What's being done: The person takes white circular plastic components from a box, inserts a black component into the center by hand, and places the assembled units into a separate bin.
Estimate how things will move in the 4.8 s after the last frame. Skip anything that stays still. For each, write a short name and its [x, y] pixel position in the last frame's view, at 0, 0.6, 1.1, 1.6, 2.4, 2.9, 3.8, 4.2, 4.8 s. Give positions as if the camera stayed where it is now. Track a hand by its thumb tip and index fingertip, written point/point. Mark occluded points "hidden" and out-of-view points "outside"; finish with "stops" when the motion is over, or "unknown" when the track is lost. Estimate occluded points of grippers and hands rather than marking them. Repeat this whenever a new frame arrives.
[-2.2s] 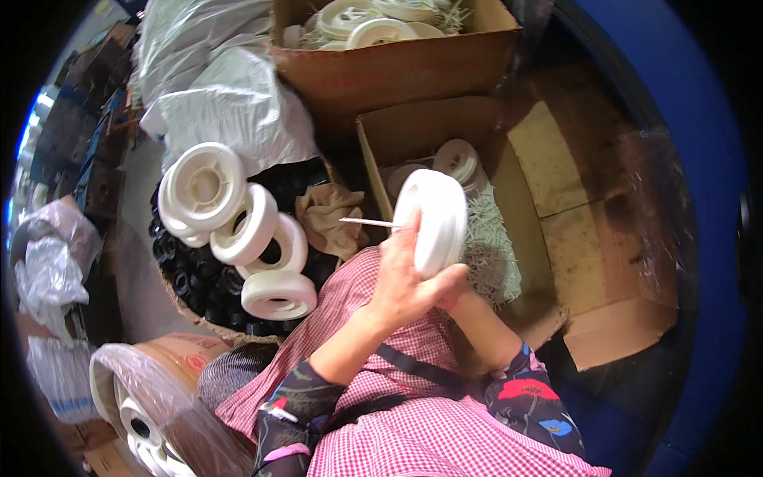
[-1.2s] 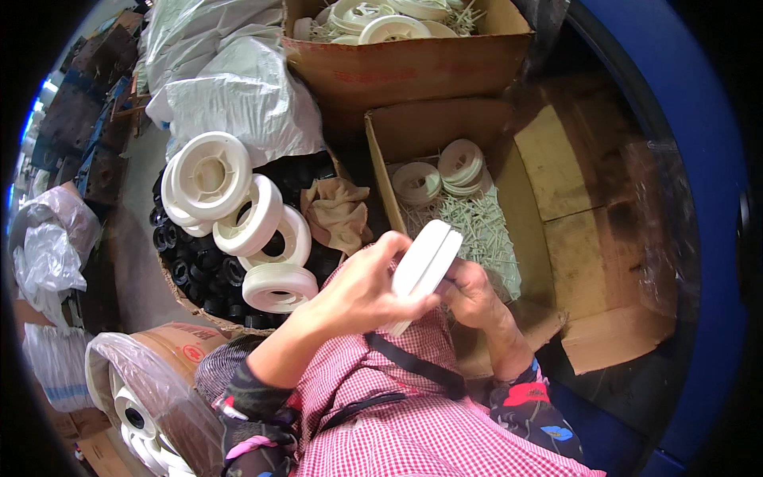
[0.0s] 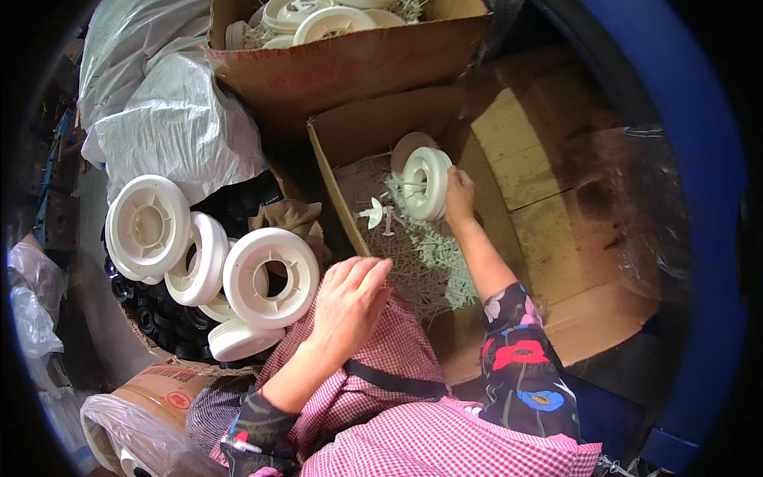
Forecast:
white plastic wheel: [426, 184] [418, 304] [414, 286] [409, 288] [287, 371] [260, 436] [243, 407] [134, 448] outside
white plastic wheel: [243, 339] [243, 339] [243, 339] [243, 339] [243, 339] [243, 339] [243, 339] [237, 335] [242, 361]
black plastic hub: hidden hidden hidden hidden [203, 348] [264, 412] [233, 417] outside hidden
left hand: [382, 293]/[383, 262] [417, 308]/[433, 275] [419, 292]/[432, 271] [168, 315]/[160, 303] [222, 365]/[215, 366] [288, 427]/[242, 390] [249, 429]/[218, 386] [148, 475]/[126, 472] [189, 306]/[184, 299]
right hand: [441, 167]/[435, 169] [433, 232]/[423, 232] [435, 217]/[427, 220] [437, 229]/[419, 237] [348, 366]/[342, 319] [331, 436]/[282, 385] [258, 430]/[231, 402] [269, 356]/[261, 350] [292, 381]/[250, 371]

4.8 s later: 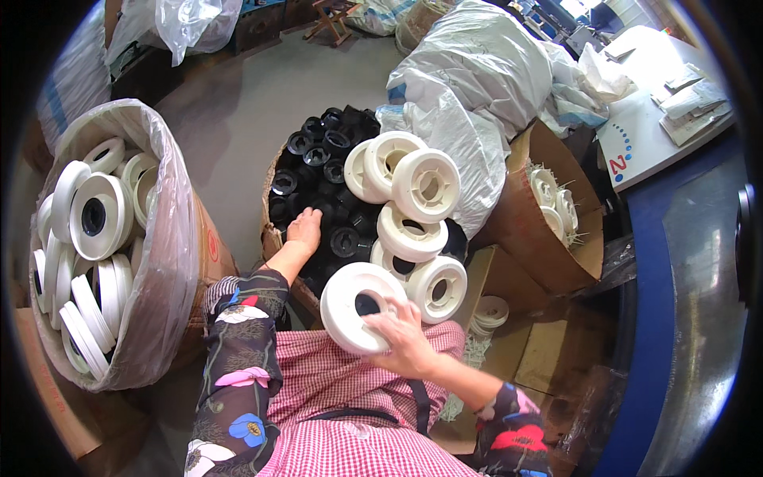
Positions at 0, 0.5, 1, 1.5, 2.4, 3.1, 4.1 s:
white plastic wheel: [438, 290] [438, 290] [438, 290] [438, 290] [438, 290] [438, 290] [392, 317]
white plastic wheel: [364, 308] [387, 322] [384, 344] [373, 317] [339, 368] [225, 258] [102, 208]
black plastic hub: hidden [364, 307] [383, 338] [353, 305] [349, 366] [201, 265] [98, 206]
left hand: [310, 224]/[314, 216] [373, 331]/[371, 304] [398, 346]/[406, 315] [368, 333]/[375, 288] [345, 358]/[355, 351] [212, 306]/[222, 249] [379, 334]/[375, 318]
right hand: [374, 356]/[366, 320] [406, 357]/[391, 311] [395, 394]/[402, 365] [392, 338]/[391, 314] [371, 390]/[364, 393] [395, 319]/[386, 321] [427, 341]/[406, 306]

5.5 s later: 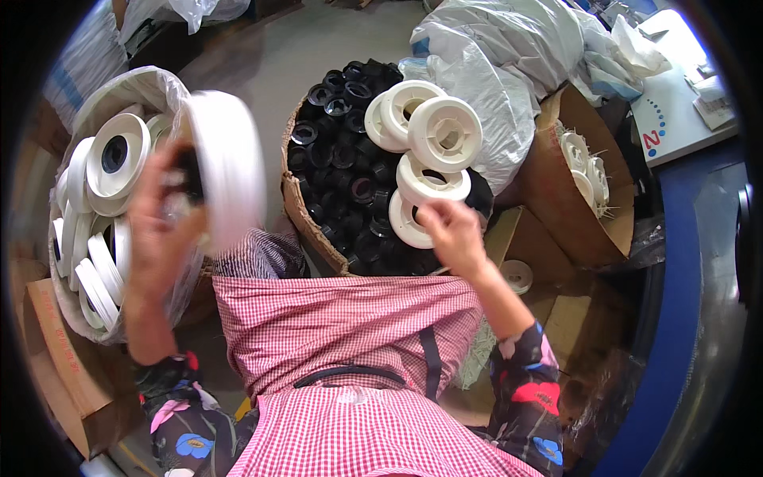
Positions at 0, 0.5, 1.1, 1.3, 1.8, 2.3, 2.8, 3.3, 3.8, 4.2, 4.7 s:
white plastic wheel: [221, 173] [69, 227] [69, 227] [69, 227] [69, 227] [69, 227] [69, 227] [69, 227] hidden hidden hidden
white plastic wheel: [445, 134] [445, 126] [413, 259] [389, 268] [379, 277] [373, 271] [358, 275] [44, 245] [92, 214] stops
white plastic wheel: [433, 179] [433, 179] [433, 179] [433, 179] [433, 179] [433, 179] [433, 179] [423, 175] [445, 194] [436, 266] [379, 271]
black plastic hub: [188, 174] [61, 230] [61, 230] [61, 230] [61, 230] [61, 230] [61, 230] hidden hidden hidden hidden
black plastic hub: hidden hidden [372, 222] [380, 263] [367, 269] [353, 269] [338, 268] [35, 242] [88, 217] stops
left hand: [211, 214]/[190, 152] [360, 208]/[353, 188] [350, 222]/[354, 214] [364, 247]/[368, 234] [368, 272]/[364, 251] [364, 255]/[374, 251] [357, 272]/[354, 241] [39, 234]/[31, 236] [322, 199]/[324, 181] [372, 197]/[367, 192] [366, 290]/[364, 275]
right hand: [419, 217]/[423, 215] [415, 162]/[440, 134] [427, 279]/[413, 249] [403, 283]/[389, 252] [384, 297]/[378, 261] [378, 309]/[382, 253] [370, 266]/[357, 266] [414, 210]/[427, 175] [432, 232]/[452, 202] [447, 296]/[450, 272] [411, 286]/[397, 255]

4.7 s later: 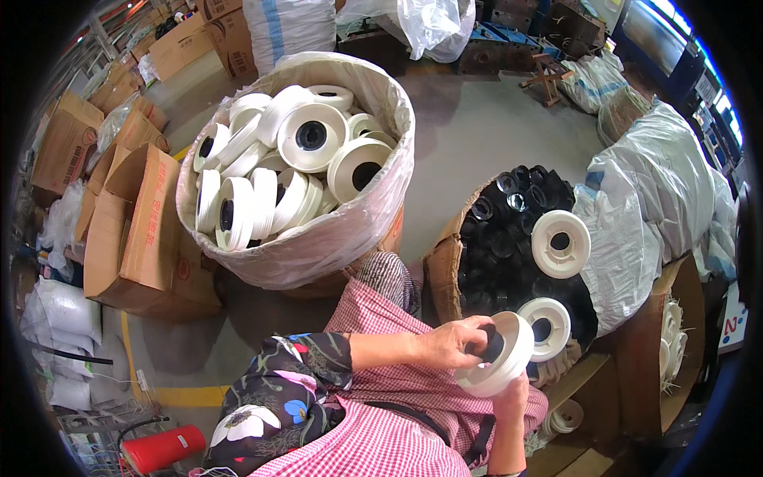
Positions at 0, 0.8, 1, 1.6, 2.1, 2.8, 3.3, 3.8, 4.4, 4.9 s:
white plastic wheel: [496, 354] [474, 385] [459, 409] [481, 354] [472, 356] [467, 329] [454, 334] [341, 168] [299, 163] [299, 163]
white plastic wheel: [541, 329] [541, 329] [541, 329] [541, 329] [541, 329] [541, 329] [541, 329] [541, 329] [546, 341] [501, 337]
black plastic hub: [486, 343] [484, 390] [463, 416] [473, 338] [462, 344] [456, 312] [447, 324] [330, 159] [298, 161] [298, 161]
left hand: [480, 363]/[485, 351] [464, 355]/[484, 378] [465, 366]/[485, 393] [483, 351]/[489, 332] [477, 366]/[481, 331] [475, 327]/[474, 303] [463, 349]/[469, 302] [355, 191]/[356, 144] [477, 240]/[477, 239] [484, 349]/[487, 336]
right hand: [514, 377]/[510, 349] [463, 438]/[465, 409] [460, 455]/[444, 444] [499, 354]/[489, 338] [483, 343]/[481, 329] [511, 320]/[487, 303] [497, 304]/[471, 295] [498, 324]/[507, 318] [516, 360]/[545, 347] [523, 364]/[512, 335]

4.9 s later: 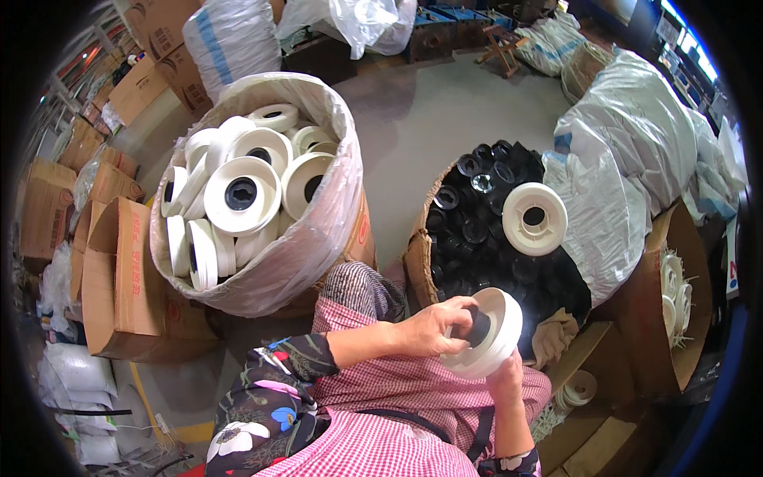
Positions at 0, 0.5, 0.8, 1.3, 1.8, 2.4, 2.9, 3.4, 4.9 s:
white plastic wheel: [483, 333] [470, 353] [471, 331] [414, 213] [301, 119] stops
white plastic wheel: [534, 218] [534, 218] [534, 218] [534, 218] [534, 218] [508, 309] [478, 339] [471, 322] [428, 311]
black plastic hub: [473, 326] [464, 321] [458, 317] [388, 199] [303, 114] stops
black plastic hub: hidden hidden hidden hidden hidden [488, 260] [473, 284] [453, 314] [421, 292]
left hand: [464, 348]/[465, 335] [465, 338]/[486, 333] [461, 346]/[476, 303] [392, 225]/[407, 170] [439, 198]/[441, 186] [478, 275]/[477, 264] [470, 339]/[485, 311] [454, 338]/[471, 299] [424, 310]/[439, 284]
right hand: [508, 359]/[496, 327] [456, 403]/[472, 371] [493, 327]/[469, 335] [471, 301]/[472, 303] [511, 254]/[524, 229] [526, 336]/[521, 312] [460, 389]/[477, 358] [487, 329]/[481, 316] [456, 313]/[424, 339]

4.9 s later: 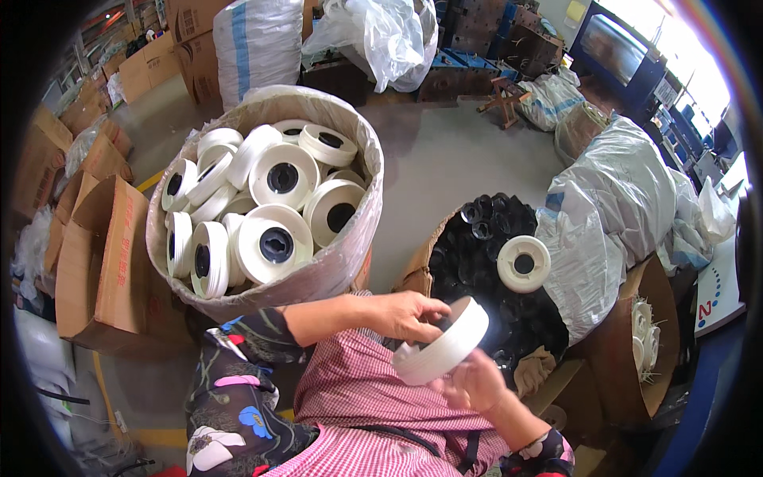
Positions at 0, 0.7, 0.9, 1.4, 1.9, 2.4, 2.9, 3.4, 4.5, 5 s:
white plastic wheel: [252, 155] [263, 154] [290, 119] [327, 125] hidden hidden hidden hidden hidden hidden
white plastic wheel: [441, 341] [278, 125] [278, 125] hidden hidden hidden hidden hidden hidden hidden
white plastic wheel: [523, 264] [523, 264] [523, 264] [532, 261] [542, 327] [535, 370] [547, 382] [538, 375] [519, 381] [504, 409]
black plastic hub: [436, 323] [278, 122] hidden hidden hidden hidden hidden hidden hidden hidden
black plastic hub: hidden hidden hidden hidden hidden hidden hidden [491, 313] hidden [465, 402]
left hand: [443, 338]/[451, 318] [279, 151]/[264, 132] [282, 128]/[270, 114] [453, 212]/[457, 202] [471, 277]/[463, 276] [469, 289]/[469, 280] [480, 309]/[484, 290] [480, 321]/[488, 315] [470, 379]/[483, 342] [480, 387]/[487, 375]
right hand: [463, 345]/[437, 365] [459, 371]/[448, 375] [470, 374]/[459, 377] [509, 291]/[523, 264] [490, 340]/[513, 328] [500, 376]/[500, 364] [517, 389]/[508, 377] [515, 382]/[505, 372] [462, 412]/[492, 379] [461, 426]/[455, 423]

